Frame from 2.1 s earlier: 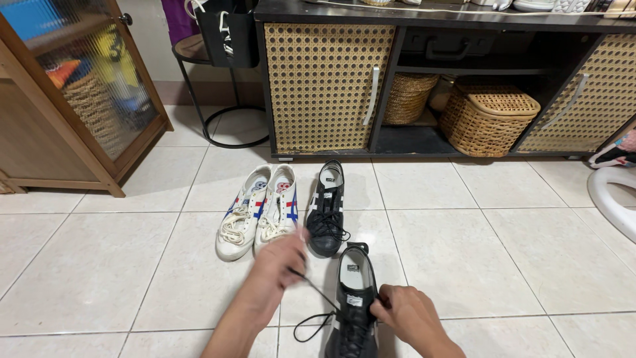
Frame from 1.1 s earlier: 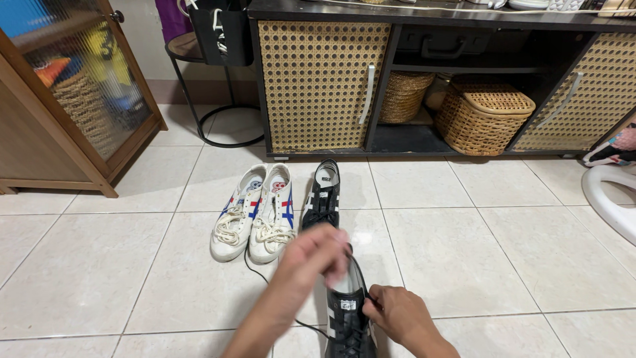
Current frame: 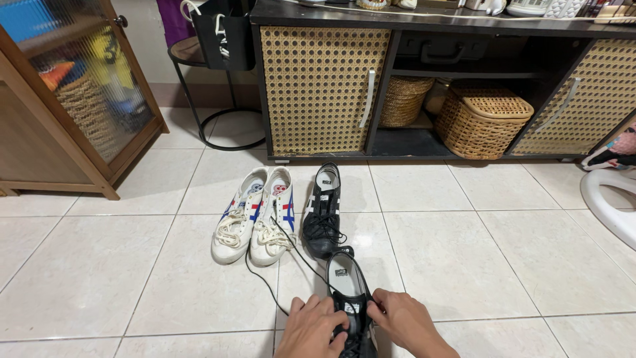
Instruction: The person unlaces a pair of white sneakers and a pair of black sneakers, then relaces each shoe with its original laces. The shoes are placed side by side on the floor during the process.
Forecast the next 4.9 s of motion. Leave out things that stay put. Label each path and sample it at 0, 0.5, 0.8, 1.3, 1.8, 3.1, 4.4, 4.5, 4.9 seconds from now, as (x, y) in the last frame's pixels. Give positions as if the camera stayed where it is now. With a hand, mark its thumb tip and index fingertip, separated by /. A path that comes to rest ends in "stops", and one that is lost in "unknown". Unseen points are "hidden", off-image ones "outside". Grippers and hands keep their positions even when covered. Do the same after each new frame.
black sneaker with white stripes: (351, 314) (358, 310) (347, 312) (341, 315) (343, 322) (352, 308) (339, 307) (341, 305) (345, 305)
black shoelace: (316, 272) (288, 286) (301, 312) (283, 297) (291, 308) (373, 284) (416, 308) (416, 308) (344, 321)
left hand: (344, 339)/(341, 331) (204, 238)/(212, 254) (285, 273)/(266, 265) (331, 317)/(321, 307) (328, 320)/(324, 312) (323, 297)/(316, 299) (334, 313)/(334, 295) (343, 324)/(342, 315) (339, 288)/(342, 300)
right hand: (371, 304)/(379, 311) (377, 301)/(387, 308) (366, 300)/(375, 307) (348, 326)/(353, 309) (355, 346)/(356, 340) (403, 254)/(400, 281) (344, 311)/(363, 324) (353, 306)/(363, 320) (367, 298)/(369, 308)

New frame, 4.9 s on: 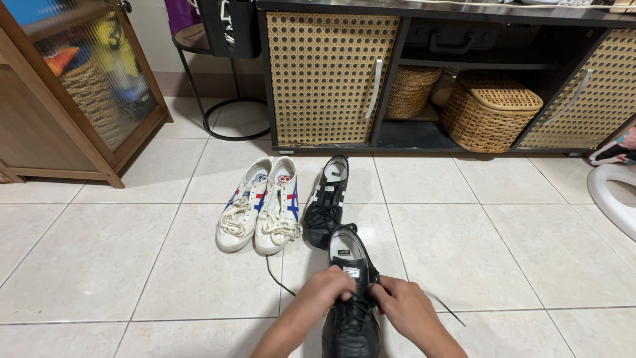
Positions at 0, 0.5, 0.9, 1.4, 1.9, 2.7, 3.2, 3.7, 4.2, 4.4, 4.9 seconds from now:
black sneaker with white stripes: (351, 292) (367, 283) (373, 275) (375, 267) (365, 262) (352, 270) (354, 274) (356, 275) (366, 274) (363, 272) (361, 272)
black shoelace: (350, 308) (343, 295) (330, 285) (337, 287) (363, 282) (349, 294) (358, 296) (339, 292) (322, 288) (367, 296) (366, 293)
left hand: (347, 275)/(349, 286) (296, 241)/(273, 293) (303, 238)/(293, 256) (279, 256)/(278, 244) (358, 271)/(359, 258) (342, 264)/(334, 256) (348, 297)/(347, 288) (336, 258)/(345, 265) (294, 241)/(293, 222) (357, 290)/(340, 276) (360, 265)/(358, 283)
right hand: (373, 286)/(374, 297) (391, 272)/(395, 291) (399, 264)/(397, 271) (403, 257)/(400, 271) (390, 256)/(387, 272) (377, 262)/(372, 277) (380, 263)/(372, 278) (385, 269)/(377, 281) (391, 263)/(385, 280) (387, 262)/(381, 277) (386, 263)/(380, 277)

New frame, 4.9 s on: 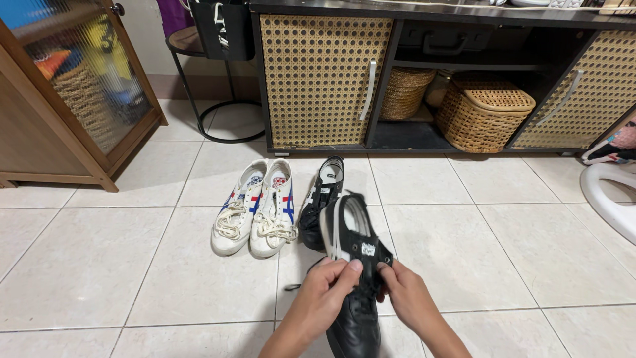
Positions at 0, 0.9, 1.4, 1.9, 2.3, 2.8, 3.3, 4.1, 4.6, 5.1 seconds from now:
black sneaker with white stripes: (356, 272) (360, 271) (346, 268) (349, 277) (347, 290) (350, 293) (352, 296) (362, 296) (366, 295) (356, 293)
black shoelace: (360, 294) (358, 295) (299, 299) (295, 301) (286, 302) (357, 301) (357, 309) (389, 291) (402, 300) (405, 278)
left hand: (354, 266)/(352, 284) (337, 269)/(338, 259) (366, 314)/(356, 298) (372, 305)/(366, 283) (355, 297)/(357, 281) (347, 309)/(342, 275) (355, 327)/(332, 302) (355, 326)/(332, 308) (353, 324)/(331, 303) (346, 316)/(324, 293)
right hand: (381, 264)/(374, 278) (386, 258)/(380, 274) (368, 265)/(366, 269) (374, 272)/(381, 281) (362, 282)/(371, 288) (360, 308)/(368, 310) (375, 265)/(362, 279) (433, 229)/(419, 246) (430, 251)/(426, 267) (491, 228)/(484, 236)

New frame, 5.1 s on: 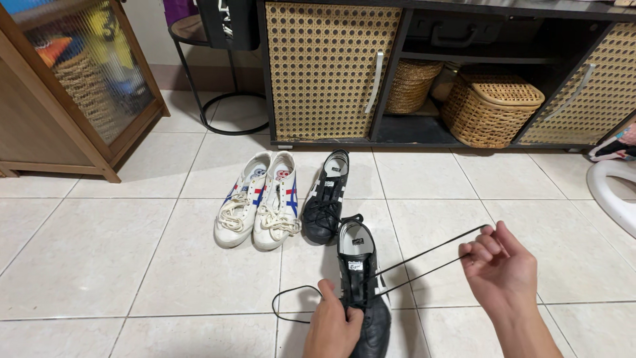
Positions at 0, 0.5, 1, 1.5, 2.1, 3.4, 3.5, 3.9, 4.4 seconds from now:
black sneaker with white stripes: (362, 288) (369, 294) (374, 294) (365, 294) (364, 297) (360, 300) (358, 300) (358, 297) (359, 302)
black shoelace: (412, 273) (444, 302) (376, 314) (316, 281) (321, 313) (287, 296) (288, 297) (405, 283) (409, 296)
left hand: (351, 311)/(330, 288) (358, 322)/(341, 292) (373, 306)/(369, 313) (244, 206)/(238, 241) (299, 267)/(290, 256) (353, 301)/(336, 304) (347, 299)/(333, 301) (336, 300)/(325, 305) (350, 308)/(337, 308)
right hand: (501, 225)/(495, 233) (456, 253)/(449, 265) (384, 305)/(399, 313) (386, 296)/(402, 306) (383, 301)/(393, 311) (358, 320)/(365, 318) (359, 307)/(362, 311) (480, 244)/(477, 249) (456, 252)/(457, 257)

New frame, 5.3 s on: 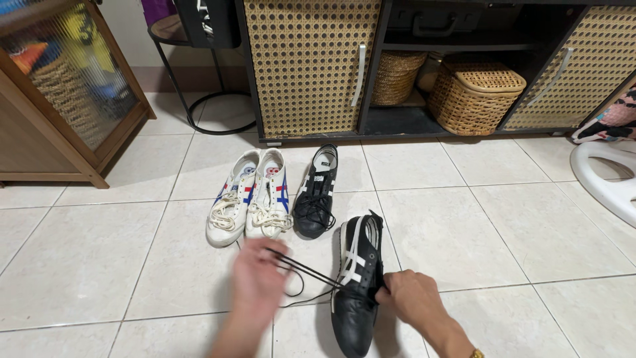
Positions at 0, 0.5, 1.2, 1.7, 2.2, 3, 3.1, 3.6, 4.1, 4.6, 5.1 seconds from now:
black sneaker with white stripes: (359, 283) (358, 293) (354, 292) (350, 288) (349, 291) (345, 289) (346, 290) (347, 291) (348, 290) (353, 293) (344, 292)
black shoelace: (308, 276) (323, 311) (293, 285) (289, 282) (282, 282) (389, 280) (400, 278) (395, 298) (362, 298) (364, 271) (333, 284)
left hand: (261, 244)/(271, 247) (324, 266)/(318, 255) (362, 316)/(358, 314) (346, 295)/(340, 295) (337, 273)/(315, 269) (328, 298)/(321, 289) (327, 300)/(320, 294) (333, 299)/(322, 294) (362, 337)/(353, 319) (360, 226)/(369, 229) (293, 194)/(298, 196)
right hand: (380, 291)/(394, 297) (373, 286)/(387, 292) (376, 297)/(388, 312) (370, 298)/(383, 313) (360, 314)/(362, 307) (447, 228)/(449, 237) (478, 218)/(476, 227) (454, 223)/(449, 232) (360, 297)/(376, 303) (357, 306)/(373, 307) (333, 319)/(322, 312)

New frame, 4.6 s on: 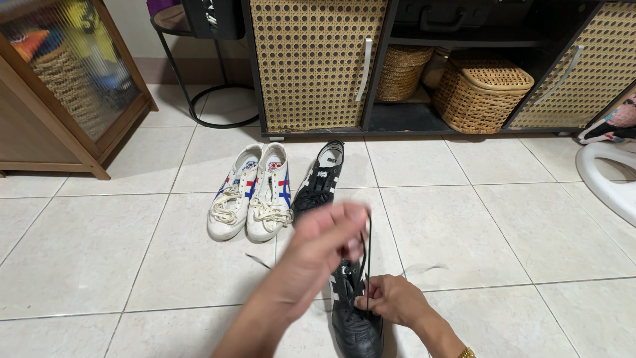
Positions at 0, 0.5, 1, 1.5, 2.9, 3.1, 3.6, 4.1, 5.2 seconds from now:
black sneaker with white stripes: (353, 290) (345, 290) (348, 287) (347, 286) (357, 276) (356, 270) (368, 258) (359, 272) (361, 278)
black shoelace: (366, 268) (333, 281) (301, 247) (353, 286) (377, 282) (359, 276) (368, 267) (372, 272) (424, 247)
left hand: (362, 222)/(371, 226) (293, 189)/(298, 191) (209, 172)/(212, 183) (385, 346)/(324, 298) (345, 311)/(328, 297) (314, 224)/(297, 224) (320, 225)/(324, 231) (324, 239)/(322, 244) (388, 317)/(365, 301)
right hand: (356, 303)/(372, 305) (333, 316)/(321, 309) (330, 282)/(328, 292) (356, 259)/(351, 276) (358, 249)/(386, 261) (360, 251)/(378, 263) (388, 246)/(392, 257) (372, 253)/(382, 266) (486, 136)/(466, 161)

